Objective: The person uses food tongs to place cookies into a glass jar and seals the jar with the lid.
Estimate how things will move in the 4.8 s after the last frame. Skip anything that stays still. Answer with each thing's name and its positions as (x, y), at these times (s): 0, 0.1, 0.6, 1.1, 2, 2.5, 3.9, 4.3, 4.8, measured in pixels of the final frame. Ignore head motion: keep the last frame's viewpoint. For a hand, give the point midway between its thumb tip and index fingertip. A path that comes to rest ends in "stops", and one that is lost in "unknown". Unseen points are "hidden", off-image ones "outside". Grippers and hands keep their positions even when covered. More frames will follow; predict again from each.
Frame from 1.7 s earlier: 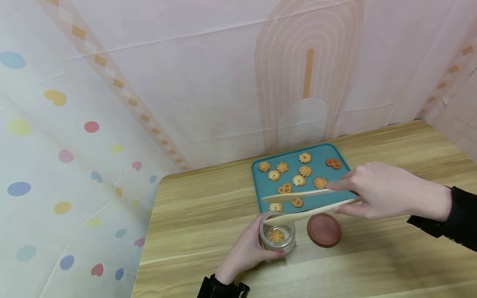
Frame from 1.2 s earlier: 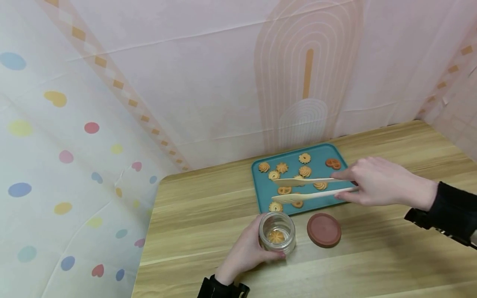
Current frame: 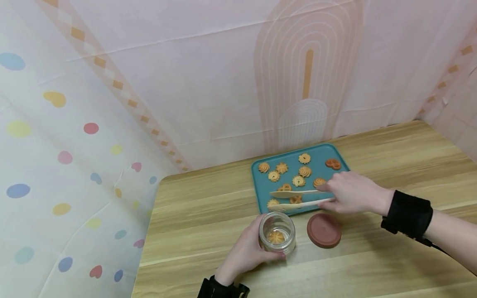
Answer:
wooden food tongs: (304, 199) (304, 199) (302, 198) (301, 197) (315, 190) (316, 212) (324, 204) (330, 196) (335, 195)
pale flower cookie with center hole: (274, 204) (274, 204) (273, 203) (272, 202) (274, 196) (274, 222) (285, 231) stops
right hand: (306, 199) (305, 199) (304, 200) (303, 199) (321, 195) (324, 211) (332, 203) (338, 197) (339, 195)

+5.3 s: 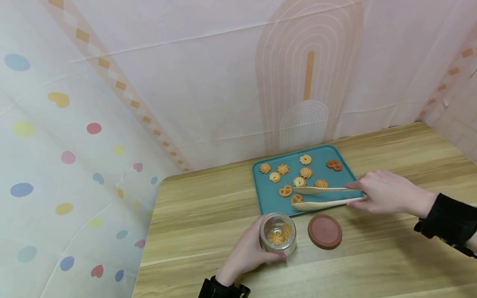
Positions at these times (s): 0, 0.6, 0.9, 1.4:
golden pretzel-shaped cookie: (297, 200) (296, 199) (296, 198) (291, 190)

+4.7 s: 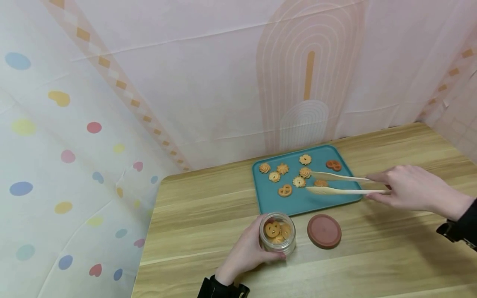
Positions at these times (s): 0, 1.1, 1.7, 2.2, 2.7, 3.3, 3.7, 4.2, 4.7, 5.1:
wooden food tongs: (350, 185) (353, 185) (352, 184) (350, 184) (341, 190) (324, 210) (319, 215) (317, 217) (321, 214) (325, 204)
round swirl cookie: (320, 184) (321, 183) (321, 183) (316, 182) (302, 191) (282, 215) (279, 222) (278, 225) (281, 235) (281, 235)
right hand: (352, 188) (356, 187) (355, 188) (355, 186) (347, 196) (333, 210) (328, 216) (326, 218) (329, 213) (332, 205)

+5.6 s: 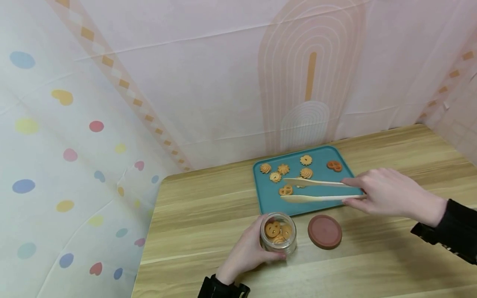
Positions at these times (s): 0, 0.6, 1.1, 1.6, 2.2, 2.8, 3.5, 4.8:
wooden food tongs: (326, 191) (321, 190) (316, 189) (315, 189) (316, 188) (322, 188) (322, 205) (319, 213)
golden pretzel-shaped cookie: (285, 190) (285, 190) (285, 190) (286, 191) (286, 189) (287, 188) (278, 208) (280, 236)
right hand: (329, 193) (323, 192) (318, 192) (317, 193) (319, 192) (327, 190) (332, 209) (327, 214)

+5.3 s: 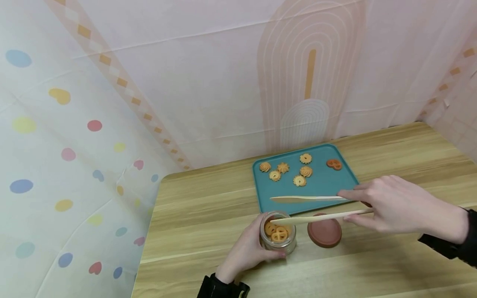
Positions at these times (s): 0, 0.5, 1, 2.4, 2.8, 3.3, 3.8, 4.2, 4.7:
wooden food tongs: (321, 209) (329, 191) (332, 182) (327, 183) (327, 183) (327, 182) (324, 198) (321, 208) (318, 215)
pale flower cookie with center hole: (300, 180) (300, 180) (300, 180) (297, 183) (296, 183) (291, 183) (282, 200) (278, 214) (276, 220)
right hand: (329, 208) (334, 194) (335, 186) (329, 186) (329, 186) (331, 186) (332, 201) (329, 212) (328, 217)

